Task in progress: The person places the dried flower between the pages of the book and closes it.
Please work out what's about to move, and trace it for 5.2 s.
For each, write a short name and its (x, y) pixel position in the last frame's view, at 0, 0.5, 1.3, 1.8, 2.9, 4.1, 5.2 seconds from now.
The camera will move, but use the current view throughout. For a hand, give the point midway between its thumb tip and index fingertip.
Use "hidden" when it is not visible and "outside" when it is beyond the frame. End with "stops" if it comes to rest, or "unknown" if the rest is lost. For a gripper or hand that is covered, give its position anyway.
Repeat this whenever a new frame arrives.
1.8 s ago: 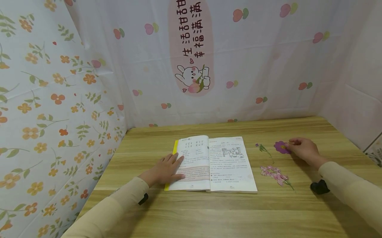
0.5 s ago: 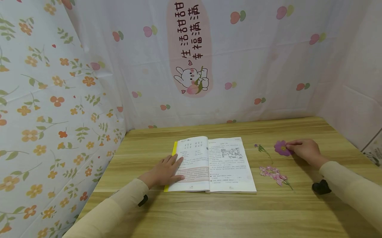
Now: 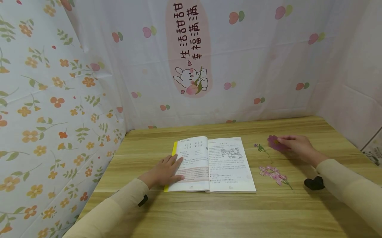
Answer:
purple dried flower with yellow center: (276, 142) (261, 141) (231, 150) (221, 155) (215, 159) stops
right hand: (280, 139) (265, 139) (235, 147) (225, 152) (221, 155) (235, 140) (235, 142)

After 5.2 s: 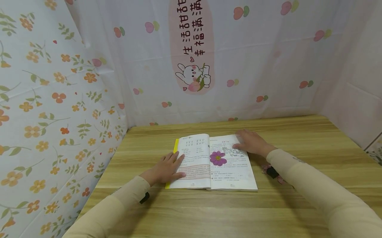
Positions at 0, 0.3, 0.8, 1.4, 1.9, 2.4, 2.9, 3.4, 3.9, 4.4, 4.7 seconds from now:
right hand: (237, 140) (236, 133) (245, 124) (237, 135) (220, 147) (207, 159) (201, 167) (200, 172) (199, 175) stops

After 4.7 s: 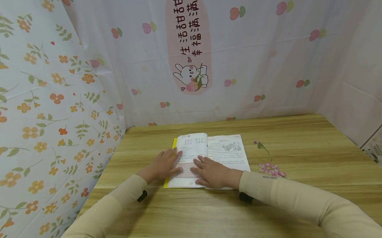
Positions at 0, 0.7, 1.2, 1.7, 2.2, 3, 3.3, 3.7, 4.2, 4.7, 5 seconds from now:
right hand: (195, 177) (195, 178) (195, 175) (212, 166) (242, 160) (283, 165) (282, 171) (283, 175) (284, 176) (283, 171) (283, 169)

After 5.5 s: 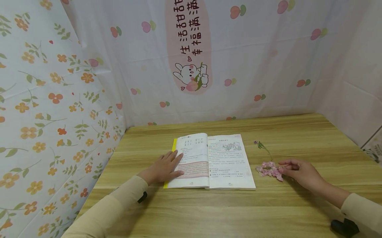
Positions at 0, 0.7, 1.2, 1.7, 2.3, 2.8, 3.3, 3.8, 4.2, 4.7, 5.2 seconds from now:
pink dried flower cluster: (270, 171) (262, 160) (241, 154) (225, 151) (218, 153) (214, 155) stops
right hand: (281, 167) (270, 161) (250, 155) (231, 154) (221, 156) (218, 158) (222, 158) (231, 144) (230, 140) stops

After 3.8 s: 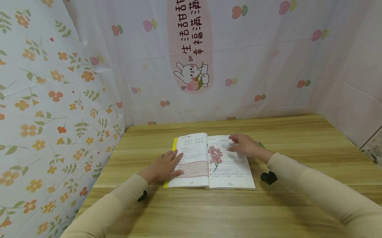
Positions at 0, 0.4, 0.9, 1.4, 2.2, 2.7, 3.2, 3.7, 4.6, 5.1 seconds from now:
right hand: (231, 144) (230, 140) (232, 140) (233, 140) (239, 127) (236, 127) (220, 144) (206, 157) (200, 170) (199, 172)

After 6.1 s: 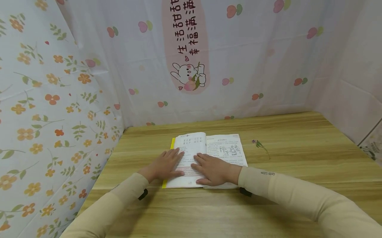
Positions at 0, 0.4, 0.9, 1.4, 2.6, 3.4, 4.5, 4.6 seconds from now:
small dried flower with thin green stem: (259, 145) (259, 145) (259, 145) hidden (257, 143) (257, 143) (251, 138) (249, 137)
right hand: (195, 174) (195, 174) (203, 164) (231, 149) (261, 143) (261, 145) (255, 139) (253, 138)

